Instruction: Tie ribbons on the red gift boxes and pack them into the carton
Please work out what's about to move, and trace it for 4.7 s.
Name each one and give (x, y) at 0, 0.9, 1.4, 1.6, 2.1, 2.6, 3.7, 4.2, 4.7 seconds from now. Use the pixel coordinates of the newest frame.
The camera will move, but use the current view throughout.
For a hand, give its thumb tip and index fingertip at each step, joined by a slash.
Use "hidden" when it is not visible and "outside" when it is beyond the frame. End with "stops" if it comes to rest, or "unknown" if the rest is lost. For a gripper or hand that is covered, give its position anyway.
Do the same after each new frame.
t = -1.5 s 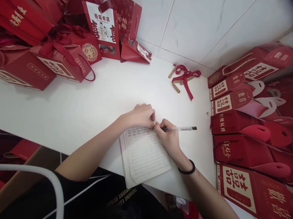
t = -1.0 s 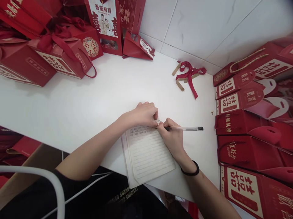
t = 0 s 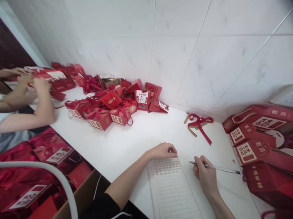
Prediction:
clear pen with black tip: (215, 168) (211, 169) (214, 166) (216, 173) (151, 182) (150, 185) (145, 189) (145, 185) (149, 191)
red gift box with white couple picture and window: (143, 100) (140, 101) (143, 101) (144, 104) (135, 166) (135, 170) (132, 173) (132, 173) (134, 172)
left hand: (177, 157)/(177, 157) (136, 105)/(137, 97) (141, 95)/(144, 93) (137, 98)/(141, 98) (132, 155)/(135, 151) (136, 157)/(136, 155) (133, 159)/(143, 153) (132, 157)/(140, 155) (125, 181)/(127, 146)
right hand: (194, 156)/(202, 169) (191, 157)/(197, 168) (195, 152)/(199, 163) (200, 153)/(193, 154) (139, 157)/(140, 153) (142, 155)/(141, 153) (141, 163)/(140, 163) (141, 162)/(142, 161) (142, 162)/(147, 167)

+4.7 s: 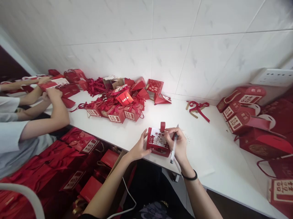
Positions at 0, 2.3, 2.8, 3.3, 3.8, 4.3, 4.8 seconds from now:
clear pen with black tip: (174, 146) hidden hidden (201, 161) (217, 145) (207, 136) (206, 138)
red gift box with white couple picture and window: (159, 142) outside outside outside hidden hidden hidden
left hand: (152, 150)/(147, 128) outside outside (85, 195)/(77, 180) (186, 132)/(185, 135) (185, 135)/(185, 138) (187, 137)/(185, 139)

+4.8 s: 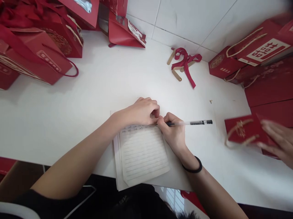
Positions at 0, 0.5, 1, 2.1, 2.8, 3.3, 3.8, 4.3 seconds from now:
clear pen with black tip: (185, 123) (186, 123) (189, 123) (187, 122) (200, 114) (199, 124) (186, 148) (175, 167)
left hand: (157, 118)/(153, 120) (158, 120)/(154, 120) (158, 120)/(154, 121) (158, 120)/(154, 121) (176, 125)/(176, 121) unknown
right hand: (160, 117)/(168, 127) (161, 118)/(168, 128) (164, 118)/(171, 128) (162, 119)/(170, 128) (178, 105)/(179, 117) (174, 114)/(175, 125) unknown

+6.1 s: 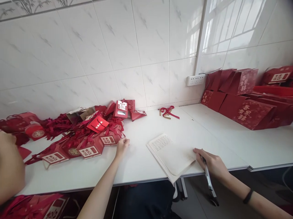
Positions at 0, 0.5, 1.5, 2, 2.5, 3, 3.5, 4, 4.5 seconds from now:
clear pen with black tip: (207, 173) (211, 175) (208, 161) (210, 165) (211, 169) (213, 174) (213, 173) (202, 180) (163, 157)
red gift box with white couple picture and window: (121, 109) (121, 109) (121, 109) (121, 108) (129, 101) (141, 157) (145, 163) (148, 163) (150, 169)
left hand: (129, 139)/(128, 144) (128, 137)/(128, 141) (127, 123)/(128, 120) (121, 107)/(116, 105) (129, 108)/(126, 108) (141, 170)/(139, 169) (138, 147)/(131, 141) (143, 148)/(141, 146) (143, 145)/(142, 153)

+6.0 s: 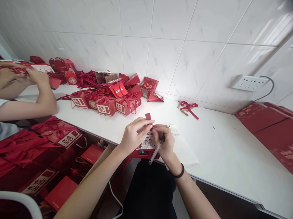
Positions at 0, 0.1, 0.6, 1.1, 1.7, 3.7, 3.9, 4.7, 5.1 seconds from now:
clear pen with black tip: (158, 147) (158, 147) (161, 149) (163, 149) (138, 174) (137, 187) (137, 188) (137, 189) (142, 205)
red gift box with white couple picture and window: (146, 144) (147, 144) (148, 144) (147, 144) outside hidden hidden outside outside
left hand: (151, 126)/(156, 122) (149, 127)/(156, 121) (147, 128)/(155, 120) (137, 141)/(129, 120) outside/(57, 213) unknown
right hand: (155, 130)/(155, 130) (155, 130)/(155, 130) (155, 130)/(157, 131) (159, 128)/(161, 130) (108, 162)/(120, 156) (128, 178)/(129, 176) (127, 179)/(129, 177) (127, 183)/(130, 179) (123, 190)/(126, 184)

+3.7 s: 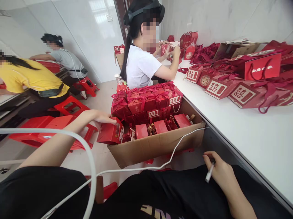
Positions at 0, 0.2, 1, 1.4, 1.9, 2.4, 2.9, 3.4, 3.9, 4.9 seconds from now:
clear pen with black tip: (210, 171) (209, 171) (207, 172) (220, 188) hidden hidden hidden hidden hidden hidden
red gift box with white couple picture and window: hidden (118, 134) (125, 136) (125, 134) hidden hidden hidden hidden hidden hidden
right hand: (205, 156)/(204, 156) (204, 156)/(204, 156) (199, 158)/(201, 158) (206, 159)/(204, 157) unknown

